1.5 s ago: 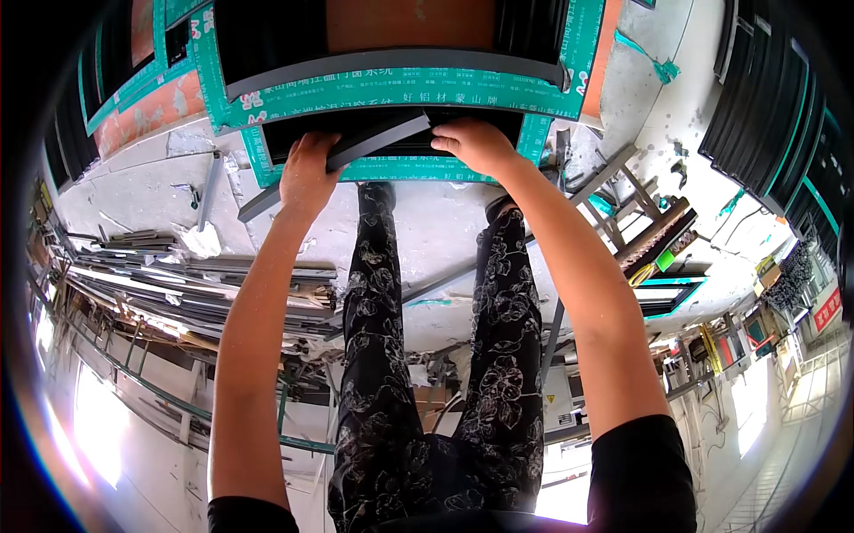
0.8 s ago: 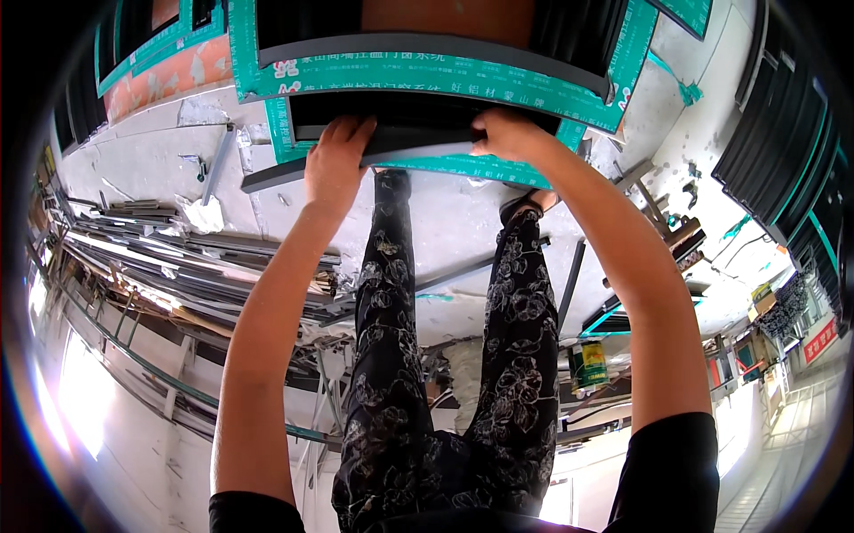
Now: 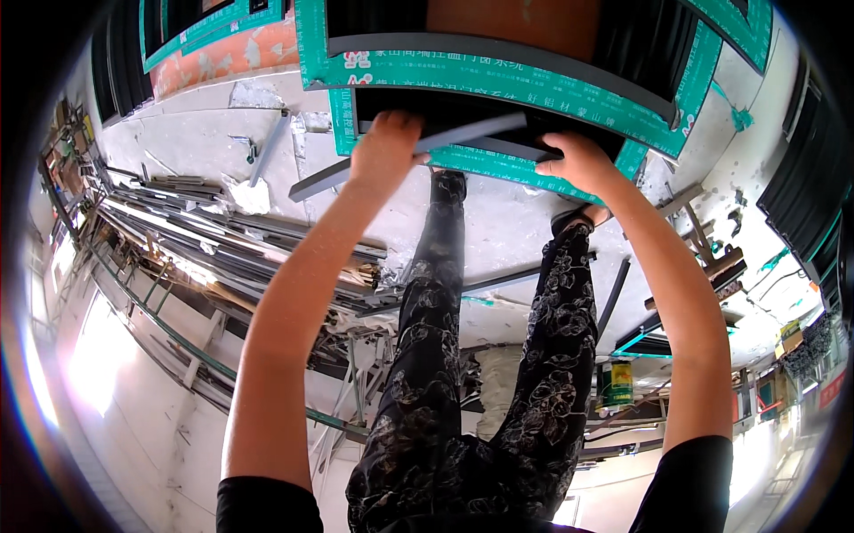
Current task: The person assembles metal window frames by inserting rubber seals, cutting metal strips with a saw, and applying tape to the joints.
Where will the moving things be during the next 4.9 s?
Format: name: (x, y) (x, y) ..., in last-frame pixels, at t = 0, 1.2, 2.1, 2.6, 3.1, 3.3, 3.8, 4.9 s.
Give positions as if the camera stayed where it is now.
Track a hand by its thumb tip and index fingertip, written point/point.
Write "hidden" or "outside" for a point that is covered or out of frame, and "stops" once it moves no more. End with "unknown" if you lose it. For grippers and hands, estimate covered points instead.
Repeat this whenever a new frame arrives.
short dark gray metal strip: (404, 147) (386, 134) (405, 140) (413, 68) (440, 166) (487, 151) (486, 120) (488, 126)
short dark gray metal strip: (483, 144) (481, 141) (490, 149) (504, 83) (506, 69) stops
long green-taped window frame: (494, 80) (490, 94) (506, 41) (518, 9) (519, 20) stops
left hand: (423, 158)/(416, 124) (407, 144)/(402, 112) (423, 156)/(418, 121) (439, 86)/(428, 56) (451, 175)/(460, 154) (478, 166)/(482, 133) (462, 126)/(450, 102) (460, 127)/(451, 111)
right hand: (539, 172)/(543, 143) (534, 171)/(544, 145) (555, 165)/(553, 139) (585, 122)/(582, 80) (509, 194)/(523, 147) (525, 173)/(528, 145) (524, 131)/(528, 110) (518, 137)/(524, 121)

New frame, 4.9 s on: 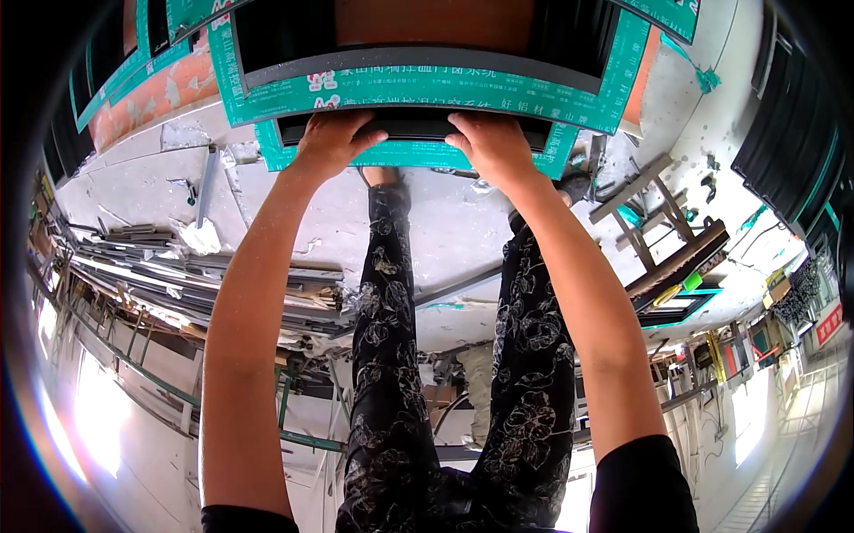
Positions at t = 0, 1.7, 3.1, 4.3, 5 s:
short dark gray metal strip: (677, 260) (690, 278) hidden hidden hidden
short dark gray metal strip: (681, 264) (693, 281) hidden hidden hidden
left hand: (381, 137)/(371, 120) (373, 328)/(365, 318) unknown
right hand: (449, 137)/(454, 117) (682, 285)/(688, 280) unknown

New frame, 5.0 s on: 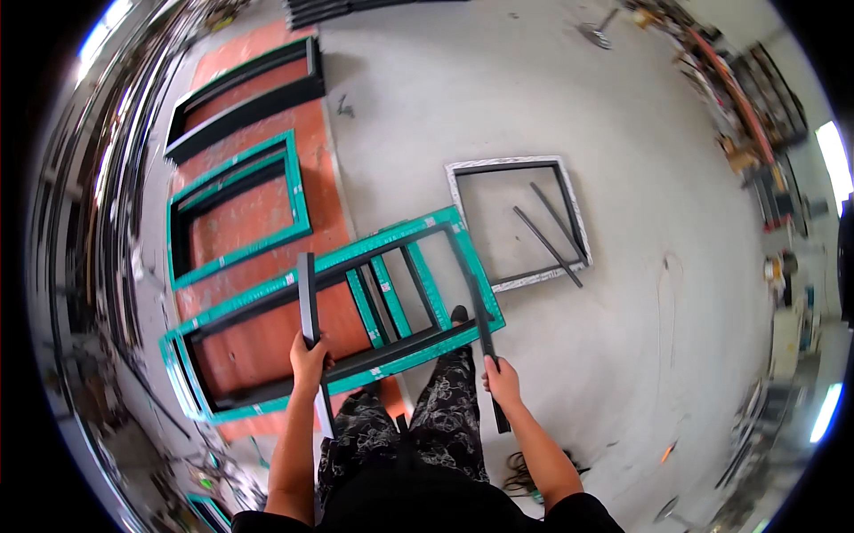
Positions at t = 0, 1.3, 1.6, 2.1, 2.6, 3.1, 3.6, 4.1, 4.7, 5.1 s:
short dark gray metal strip: (490, 357) (415, 354) (417, 326) (414, 306) (410, 324) (412, 323) (419, 319) (407, 327) (372, 316) (372, 316)
short dark gray metal strip: (315, 344) (486, 385) (482, 352) (474, 323) (462, 339) (475, 315) (494, 315) (492, 313) (468, 331) (432, 334)
long green-taped window frame: (340, 317) (340, 317) (340, 317) (340, 317) (340, 317) (340, 317) (340, 317) (340, 317) (359, 320) (331, 323)
left hand: (325, 335)/(321, 337) (498, 395)/(490, 387) (491, 358)/(482, 355) (487, 326)/(485, 328) (475, 337)/(473, 338) (479, 313)/(479, 316) (493, 300)/(488, 305) (496, 299)/(489, 304) (472, 319)/(466, 326) (438, 323)/(432, 328)
right hand: (485, 359)/(486, 370) (490, 353)/(457, 349) (485, 307)/(473, 308) (481, 277)/(473, 267) (465, 280)/(457, 272) (478, 272)/(472, 264) (476, 269)/(475, 263) (477, 266)/(465, 267) (445, 263)/(457, 258) (410, 268)/(421, 263)

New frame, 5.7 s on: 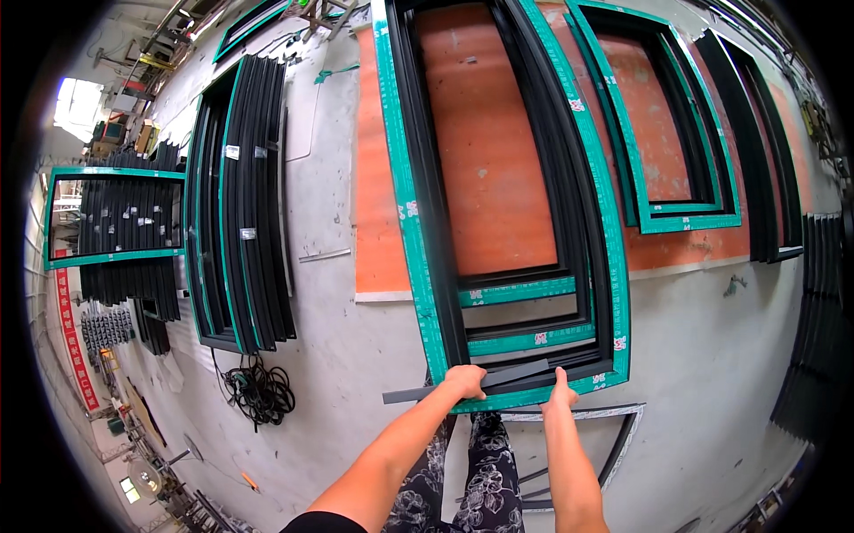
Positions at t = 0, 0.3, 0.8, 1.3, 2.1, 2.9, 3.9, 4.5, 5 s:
short dark gray metal strip: (464, 384) (454, 334) (402, 278) (378, 277) (409, 196) (516, 377) (532, 369) stops
long green-taped window frame: (500, 193) (497, 182) (492, 178) (483, 175) (501, 180) (510, 271) stops
long green-taped window frame: (500, 193) (500, 193) (491, 168) (495, 165) (506, 183) (510, 274) stops
left hand: (484, 398)/(479, 382) (460, 336)/(449, 326) (414, 264)/(411, 263) (394, 260)/(392, 258) (409, 214)/(397, 204) (496, 390)/(492, 371) (516, 376)/(510, 367) (520, 369)/(513, 355) (523, 373)/(517, 360)
right hand: (558, 370)/(566, 389) (560, 373)/(566, 392) (559, 376)/(566, 395) (544, 392)/(551, 399) (554, 318)/(556, 338) (543, 378)/(542, 376) (548, 366)/(550, 354) stops

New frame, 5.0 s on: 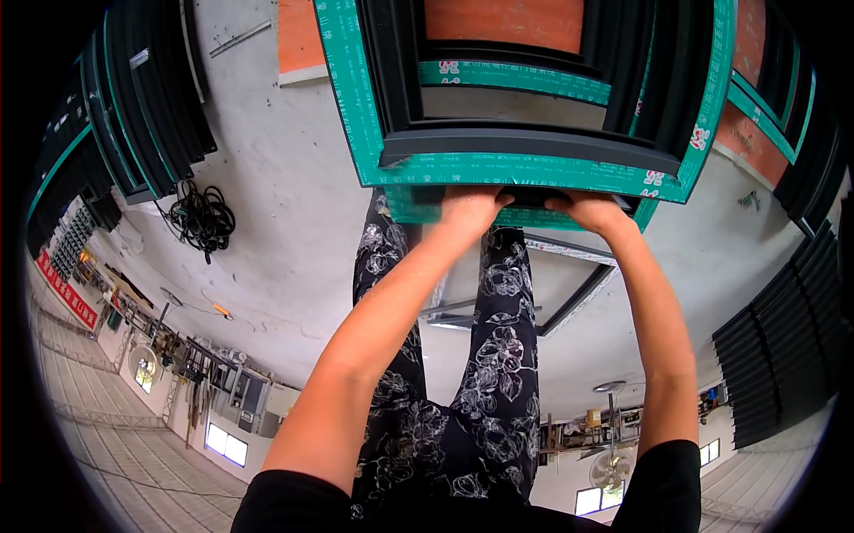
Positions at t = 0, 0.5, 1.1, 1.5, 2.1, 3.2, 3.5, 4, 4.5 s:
short dark gray metal strip: (528, 201) (517, 202) (519, 201) (520, 203) (528, 203) (534, 204) (534, 207) (553, 199) (553, 199)
left hand: (510, 200)/(502, 176) (498, 219)/(489, 181) (465, 223)/(480, 185) (466, 224)/(476, 185) (462, 218)/(460, 179) (414, 200)/(418, 203) (411, 200)/(416, 203) (390, 220)/(382, 208) (355, 388)/(335, 343)
right hand: (549, 204)/(550, 180) (543, 204)/(548, 182) (544, 209)/(550, 179) (539, 222)/(546, 190) (496, 219)/(500, 186) (444, 212)/(451, 196) (443, 211)/(448, 194) (476, 293)/(480, 284) (423, 358)/(441, 335)

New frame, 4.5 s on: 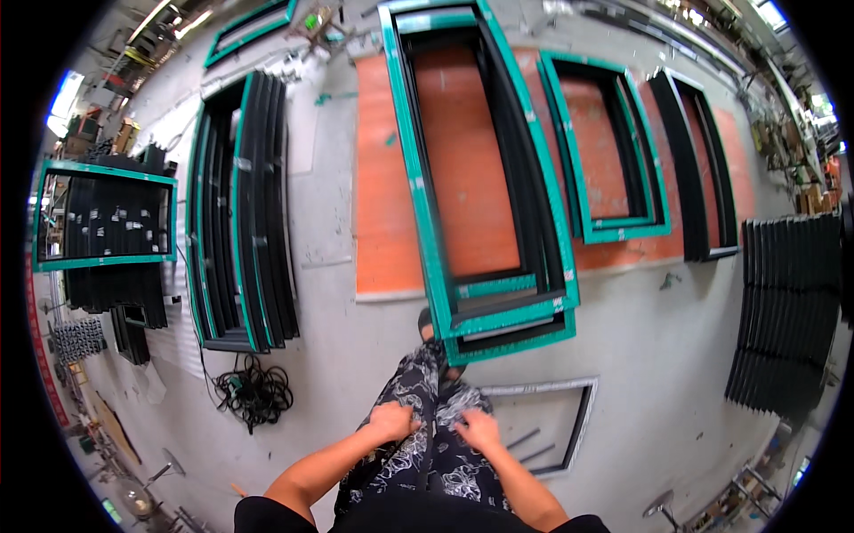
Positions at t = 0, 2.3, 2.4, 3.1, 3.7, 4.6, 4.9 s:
left hand: (421, 423)/(408, 408) (242, 146)/(242, 150) (241, 107)/(239, 111) (307, 5)/(307, 10) outside outside outside
right hand: (455, 426)/(463, 415) (388, 41)/(389, 47) (377, 46)/(378, 51) (412, 1)/(411, 5) outside outside outside

